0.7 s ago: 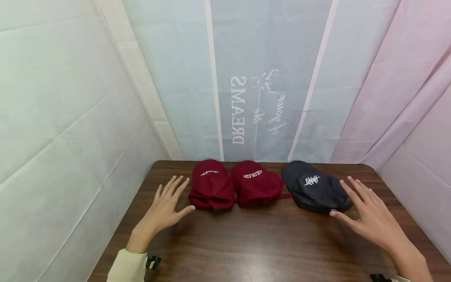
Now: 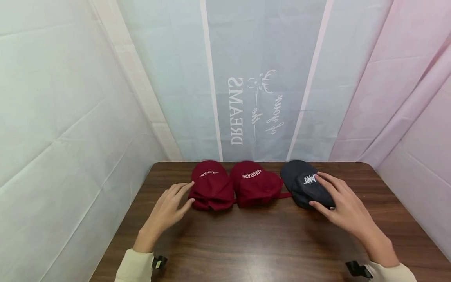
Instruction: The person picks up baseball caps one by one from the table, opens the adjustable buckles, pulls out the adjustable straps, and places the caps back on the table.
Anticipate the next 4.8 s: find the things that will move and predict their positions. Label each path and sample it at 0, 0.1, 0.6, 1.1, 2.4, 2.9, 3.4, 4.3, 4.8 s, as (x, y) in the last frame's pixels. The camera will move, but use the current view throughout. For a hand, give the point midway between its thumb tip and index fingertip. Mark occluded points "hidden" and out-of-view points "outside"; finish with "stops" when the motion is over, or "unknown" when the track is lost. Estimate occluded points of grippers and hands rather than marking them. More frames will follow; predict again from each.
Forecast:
left hand: (195, 194) (196, 194) (200, 192) (204, 192) (204, 200) (203, 203) (200, 202) (196, 198) (198, 195)
right hand: (318, 192) (314, 192) (291, 187) (273, 187) (230, 199) (229, 201) (229, 202) (230, 203) (231, 199)

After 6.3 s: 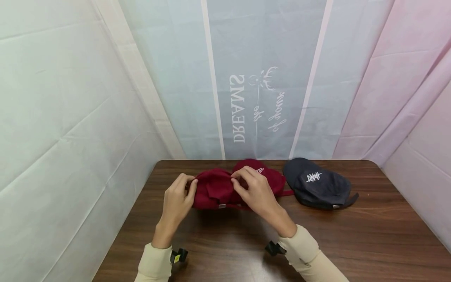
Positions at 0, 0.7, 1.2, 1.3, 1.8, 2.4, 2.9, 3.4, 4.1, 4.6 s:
burgundy baseball cap with white lettering: (216, 189) (222, 190) (225, 189) (225, 189) (226, 188) (227, 185) (227, 183) (228, 182) (234, 213) (241, 212)
left hand: (198, 183) (202, 185) (215, 201) (218, 204) (215, 204) (216, 200) (216, 194) (219, 189) (225, 186) (236, 184)
right hand: (235, 182) (238, 177) (240, 174) (240, 174) (241, 175) (236, 191) (232, 200) (235, 192) (245, 188) (253, 184)

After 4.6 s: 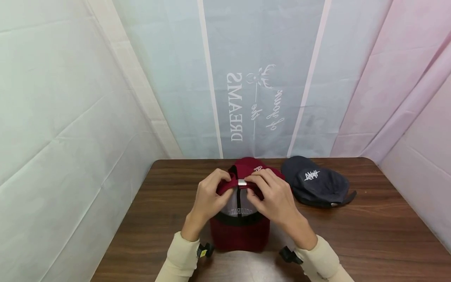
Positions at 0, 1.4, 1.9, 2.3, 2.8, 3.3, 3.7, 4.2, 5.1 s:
burgundy baseball cap with white lettering: (240, 212) (249, 214) (249, 214) stops
left hand: (235, 184) (253, 182) (251, 181) (247, 179) (245, 178) (249, 178) stops

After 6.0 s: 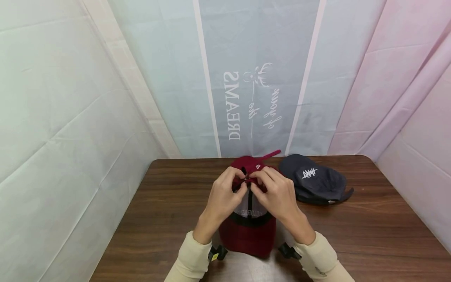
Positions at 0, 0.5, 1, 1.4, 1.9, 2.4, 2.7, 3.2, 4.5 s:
left hand: (248, 182) (248, 182) (246, 184) (245, 186) (244, 187) (244, 187) (243, 187) (242, 188) (235, 184)

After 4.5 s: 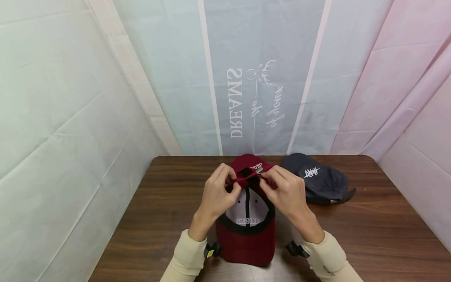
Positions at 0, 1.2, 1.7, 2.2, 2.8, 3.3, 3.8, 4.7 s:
left hand: (237, 182) (249, 183) (246, 184) (246, 185) (241, 184) (239, 183) (235, 179) (248, 195)
right hand: (267, 179) (259, 182) (258, 183) (260, 184) (265, 181) (266, 180) (269, 177) (268, 176)

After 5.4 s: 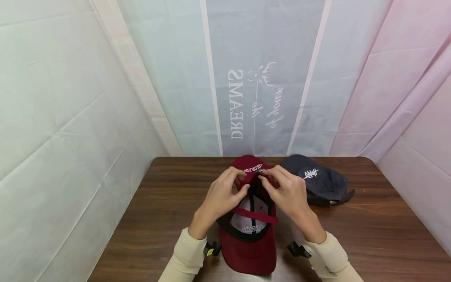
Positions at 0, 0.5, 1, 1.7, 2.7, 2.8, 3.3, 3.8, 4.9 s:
burgundy baseball cap with white lettering: (247, 223) (247, 225) (245, 224) (236, 214) (222, 203) (221, 202) (217, 197) (217, 188) (211, 173)
left hand: (250, 184) (249, 185) (244, 179) (228, 170) (209, 161) (209, 161) (203, 161) (201, 160) (193, 163)
right hand: (266, 178) (263, 181) (260, 184) (256, 189) (250, 202) (250, 202) (247, 198) (244, 192) (239, 181)

